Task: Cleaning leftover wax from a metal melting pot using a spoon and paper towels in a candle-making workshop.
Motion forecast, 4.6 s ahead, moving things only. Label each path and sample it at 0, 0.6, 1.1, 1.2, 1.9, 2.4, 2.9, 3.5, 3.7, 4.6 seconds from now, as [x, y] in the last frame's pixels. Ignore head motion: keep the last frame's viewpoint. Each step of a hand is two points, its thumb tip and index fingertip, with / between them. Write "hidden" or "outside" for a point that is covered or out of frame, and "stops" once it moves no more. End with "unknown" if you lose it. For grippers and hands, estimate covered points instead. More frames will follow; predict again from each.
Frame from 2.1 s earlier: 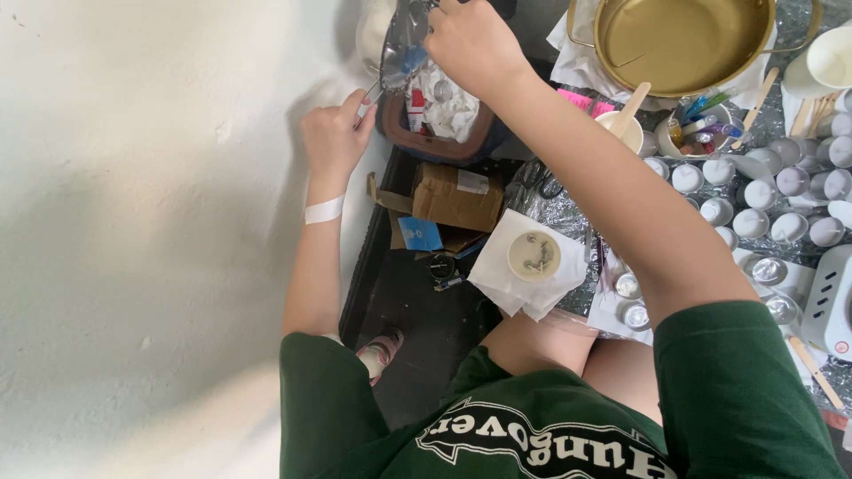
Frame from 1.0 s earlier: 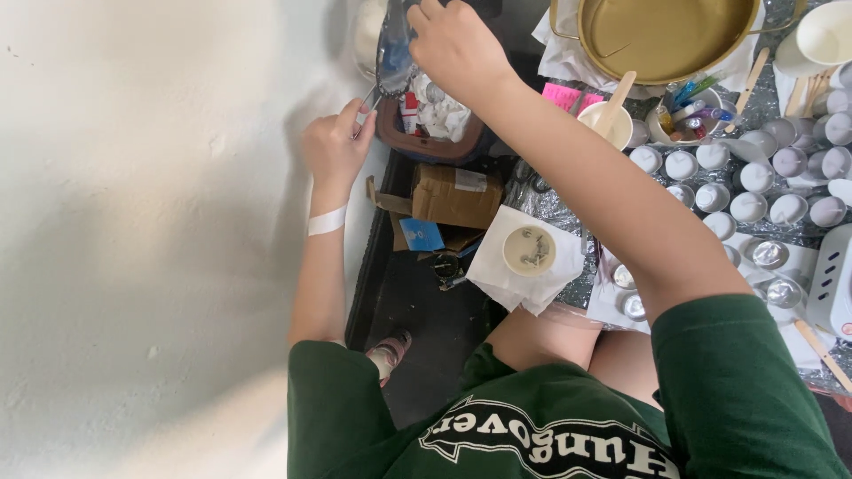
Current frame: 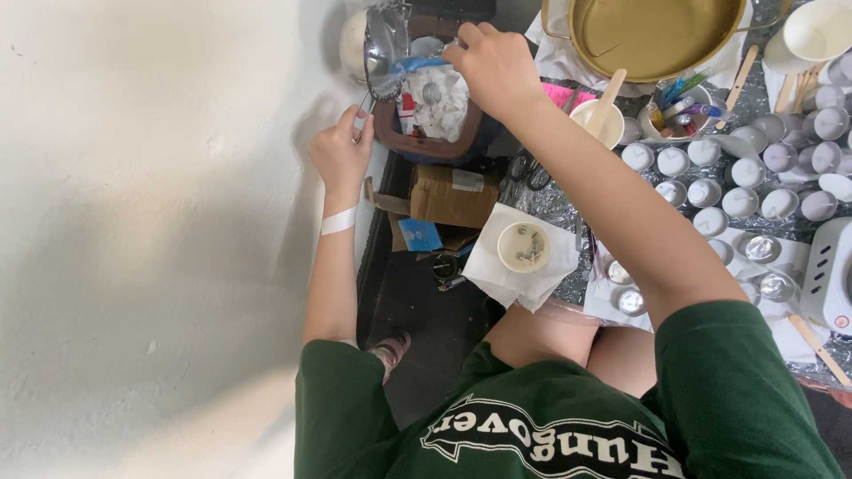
steel melting pot with wire handle: [377, 51] [373, 39] [372, 186] [403, 212] [789, 330] [725, 346] [810, 394] [794, 381] [787, 373] [763, 364]
blue silicone spatula: [426, 63] [463, 73] [687, 163] outside outside outside stops
left hand: [370, 116]/[361, 117] [370, 110]/[362, 110] [376, 278]/[363, 297] [400, 304]/[386, 320] [678, 399]/[653, 408] [639, 404]/[614, 399] [695, 427]/[672, 427] [674, 422]/[646, 415] [668, 416]/[638, 411] [660, 403]/[632, 399]
right hand: [474, 70]/[455, 57] [494, 79]/[484, 71] [723, 193]/[714, 170] [827, 213]/[823, 196] outside outside outside outside outside outside

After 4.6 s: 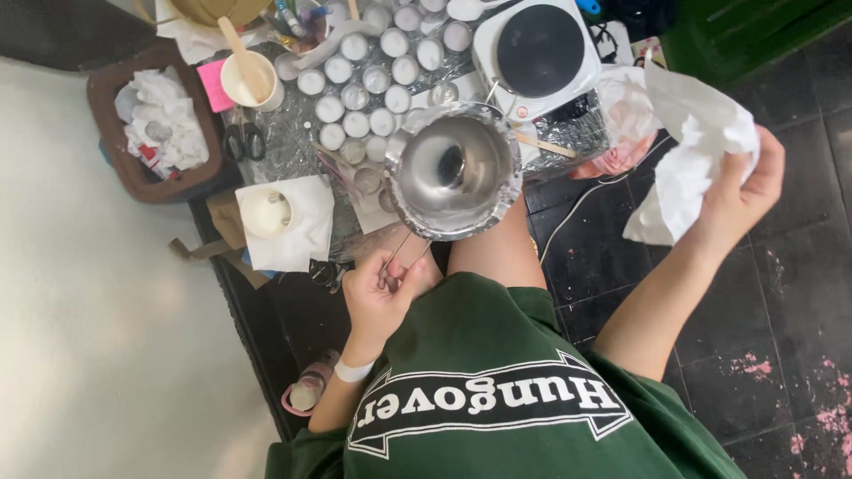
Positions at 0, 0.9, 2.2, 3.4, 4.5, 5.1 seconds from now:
steel melting pot with wire handle: [453, 170] [468, 161] [461, 151] [474, 158] [466, 143] [481, 155]
white paper towel: [695, 149] [461, 159] [553, 147] [482, 163] [553, 142] [469, 158]
left hand: [418, 259]/[398, 274] [437, 257]/[411, 272] [424, 249]/[401, 261] [441, 251]/[412, 275] [431, 242]/[400, 268] [448, 255]/[416, 275]
right hand: [734, 140]/[739, 131] [466, 179]/[447, 155] [655, 105]/[605, 82] [487, 197]/[479, 171] [606, 146]/[614, 93] [483, 162]/[479, 129]

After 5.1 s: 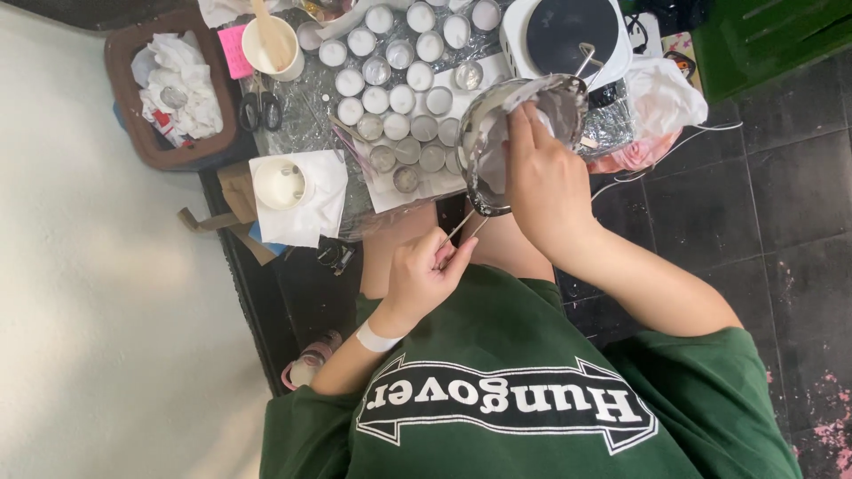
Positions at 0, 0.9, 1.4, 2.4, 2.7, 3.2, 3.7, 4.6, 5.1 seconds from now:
steel melting pot with wire handle: [516, 140] [517, 139] [498, 130] [502, 137] [509, 140] [508, 143] [497, 129] [457, 134] [434, 128]
white paper towel: [513, 140] [523, 129] [506, 157] [700, 136] [622, 141] [567, 172] [689, 132] [676, 129] [666, 116]
left hand: [471, 241]/[437, 258] [470, 237]/[436, 257] [459, 231]/[429, 252] [452, 241]/[416, 263] [457, 242]/[424, 262] [460, 243]/[422, 268] [448, 235]/[413, 267] [432, 235]/[407, 261] [417, 232]/[395, 255]
right hand: [518, 148]/[520, 112] [523, 153]/[525, 130] [527, 146]/[536, 118] [713, 140]/[746, 130] [625, 163]/[665, 154] [584, 178]/[604, 165] [713, 144]/[732, 146] [700, 150]/[706, 136] [667, 144]/[685, 137]

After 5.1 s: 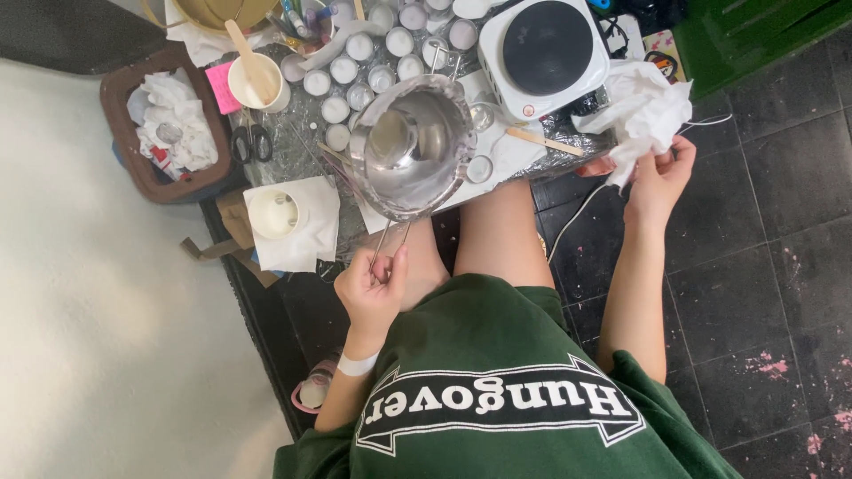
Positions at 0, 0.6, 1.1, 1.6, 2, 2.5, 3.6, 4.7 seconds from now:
steel melting pot with wire handle: [413, 146] [388, 151] [348, 140] [347, 156] [387, 161] [486, 116] [561, 43] [510, 73]
white paper towel: [643, 117] [709, 127] [761, 72] [783, 25] [689, 42] [686, 53] stops
left hand: [404, 248]/[383, 272] [387, 248]/[367, 273] [363, 248]/[340, 272] [357, 258]/[335, 284] [378, 262]/[349, 288] [450, 228]/[433, 245] [474, 231]/[479, 221] [452, 181]/[460, 188]
right hand: [647, 145]/[664, 136] [722, 138]/[729, 128] [763, 102]/[786, 93] [797, 54]/[822, 38] [697, 61]/[705, 51] [599, 195]/[615, 182] [574, 145]/[545, 138] [600, 195]/[585, 181]

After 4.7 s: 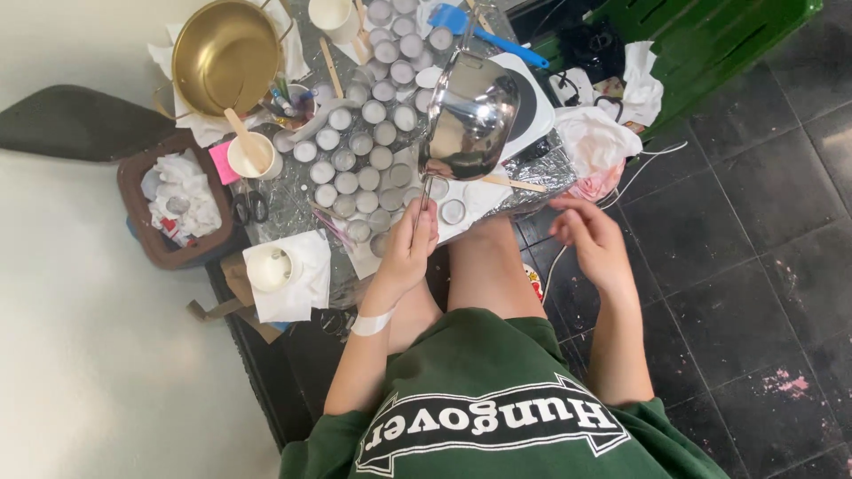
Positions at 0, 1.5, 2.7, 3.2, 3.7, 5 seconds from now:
steel melting pot with wire handle: [469, 117] [458, 155] [468, 174] [472, 180] [477, 180] [517, 236]
left hand: [428, 213]/[436, 219] [415, 252]/[398, 242] [400, 261]/[385, 250] [403, 260]/[392, 254] [408, 258]/[395, 252] [443, 269]/[435, 271]
right hand: [565, 215]/[551, 204] [528, 186]/[511, 174] [530, 205]/[531, 191] [498, 189]/[499, 176] [501, 195]/[512, 177] [551, 210]/[559, 193]

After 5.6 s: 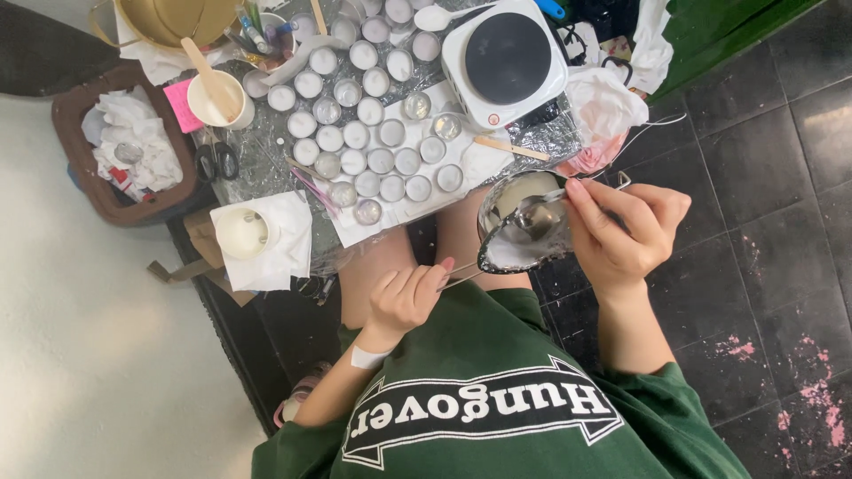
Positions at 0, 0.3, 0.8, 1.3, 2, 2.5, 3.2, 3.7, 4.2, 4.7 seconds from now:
steel melting pot with wire handle: [527, 222] [524, 225] [523, 227] [523, 224] [512, 219] [497, 220] [328, 227] [242, 231] [207, 238] [297, 182]
left hand: [449, 260]/[439, 265] [433, 253]/[427, 264] [433, 257]/[424, 267] [424, 258]/[425, 254] [412, 260]/[420, 244] [415, 262]/[416, 254] [335, 302]/[323, 318] [291, 319]/[280, 349] [268, 317]/[261, 345] [322, 271]/[302, 300]
right hand: [568, 191]/[569, 185] [576, 215]/[582, 202] [564, 228]/[563, 212] [580, 206]/[599, 184] [560, 191]/[612, 185] [529, 193]/[527, 178] [475, 139]/[464, 120] [350, 171]/[355, 172] [314, 174]/[320, 168] [424, 146]/[427, 144]

